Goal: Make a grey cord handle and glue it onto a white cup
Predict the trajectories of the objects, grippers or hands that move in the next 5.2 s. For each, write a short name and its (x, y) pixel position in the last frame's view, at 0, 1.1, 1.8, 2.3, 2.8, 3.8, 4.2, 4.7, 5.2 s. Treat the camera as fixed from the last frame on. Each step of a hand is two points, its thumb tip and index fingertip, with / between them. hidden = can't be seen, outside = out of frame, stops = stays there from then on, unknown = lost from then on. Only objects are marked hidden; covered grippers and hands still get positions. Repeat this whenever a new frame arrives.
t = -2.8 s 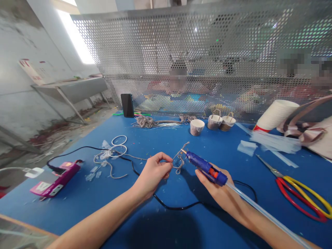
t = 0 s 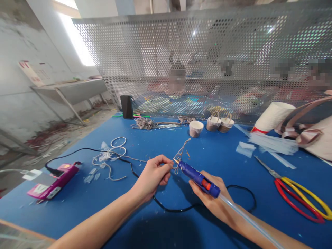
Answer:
blue hot glue gun: (200, 180) (203, 149) stops
grey cord handle: (177, 154) (172, 153) (184, 174) (180, 166) (177, 163) (178, 164) (179, 167) (178, 167) (178, 170)
left hand: (174, 165)/(172, 166) (168, 162)/(165, 167) (179, 186)/(175, 188) (171, 178)/(168, 182) (171, 172)/(169, 178) (174, 172)/(170, 179) (174, 177)/(169, 185) (171, 174)/(167, 180) (171, 176)/(165, 183)
right hand: (192, 179)/(200, 188) (205, 157)/(207, 155) (194, 162)/(194, 161) (201, 157)/(199, 157) (194, 161)/(193, 164) (192, 165)/(189, 168) (191, 167)/(188, 170) (191, 168)/(187, 172) (190, 170)/(187, 174)

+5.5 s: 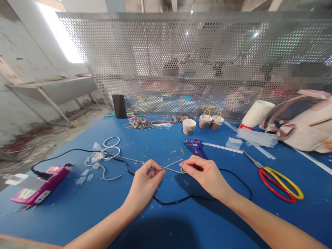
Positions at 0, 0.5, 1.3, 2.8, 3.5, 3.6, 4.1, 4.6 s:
grey cord handle: (172, 164) (172, 163) (174, 166) (177, 164) (177, 166) stops
left hand: (166, 171)/(161, 174) (167, 168)/(165, 175) (172, 175)/(169, 181) (179, 168)/(176, 175) (179, 170)/(175, 174) (180, 172)/(176, 174) (181, 175)/(175, 179) (179, 172)/(172, 178)
right hand: (183, 167)/(181, 170) (181, 166)/(179, 171) (184, 164)/(180, 168) (182, 159)/(176, 161) (183, 166)/(179, 170) (184, 166)/(180, 170) (186, 167)/(183, 173) (184, 172)/(178, 175)

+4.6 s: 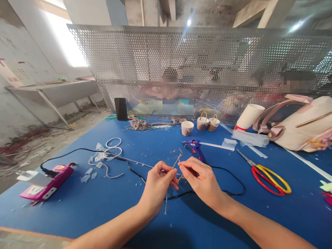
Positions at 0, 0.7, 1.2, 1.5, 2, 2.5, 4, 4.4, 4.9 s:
grey cord handle: (175, 164) (178, 165) (176, 161) (176, 166) (169, 159) (168, 164) (159, 158) (160, 164) (157, 158)
left hand: (178, 168)/(172, 173) (174, 172)/(178, 171) (171, 165)/(174, 165) (169, 167)/(175, 169) (163, 162)/(164, 166) (161, 167)/(165, 170) (153, 162)/(156, 165) (157, 173)/(164, 176) (152, 162)/(155, 165)
right hand: (183, 167)/(178, 170) (181, 163)/(183, 171) (185, 166)/(180, 166) (186, 168)/(187, 176) (178, 163)/(176, 167) (175, 162)/(177, 169) (163, 164)/(162, 169) (165, 162)/(167, 168) (163, 164)/(161, 168)

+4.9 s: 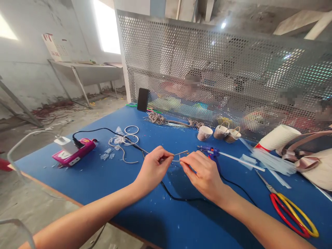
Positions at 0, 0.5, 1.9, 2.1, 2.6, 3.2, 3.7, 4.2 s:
blue hot glue gun: (211, 152) (211, 152) (209, 153) (209, 153) (199, 165) (199, 165) (198, 167) (197, 169)
grey cord handle: (178, 154) (178, 158) (176, 146) (176, 146) (179, 148) stops
left hand: (172, 157)/(174, 161) (174, 160)/(175, 163) (177, 149)/(174, 152) (177, 148)/(175, 152) (177, 151)/(178, 155) stops
right hand: (184, 162)/(180, 166) (182, 159)/(182, 164) (206, 157)/(204, 155) (205, 158)/(201, 160) (193, 169)/(194, 173) (194, 170)/(196, 178) stops

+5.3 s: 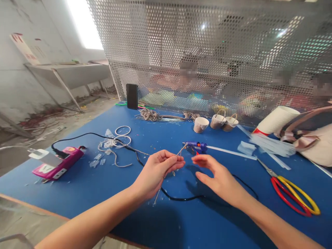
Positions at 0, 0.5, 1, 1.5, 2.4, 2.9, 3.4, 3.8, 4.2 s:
grey cord handle: (179, 153) (173, 152) (172, 161) (146, 167) (146, 161) (176, 162) (184, 162) (179, 149) (178, 161)
left hand: (180, 156)/(176, 160) (174, 156)/(173, 158) (162, 162)/(168, 164) (136, 178)/(143, 183) (137, 165)/(140, 169) (171, 168)/(176, 174) (177, 161)/(179, 164) (173, 152)/(174, 156) (171, 162)/(175, 167)
right hand: (197, 174)/(194, 163) (177, 166)/(177, 163) (180, 165)/(177, 166) (151, 165)/(150, 168) (152, 169)/(150, 173) (179, 163)/(178, 168) (190, 157)/(185, 162) (178, 158)/(175, 162) (181, 157)/(178, 162)

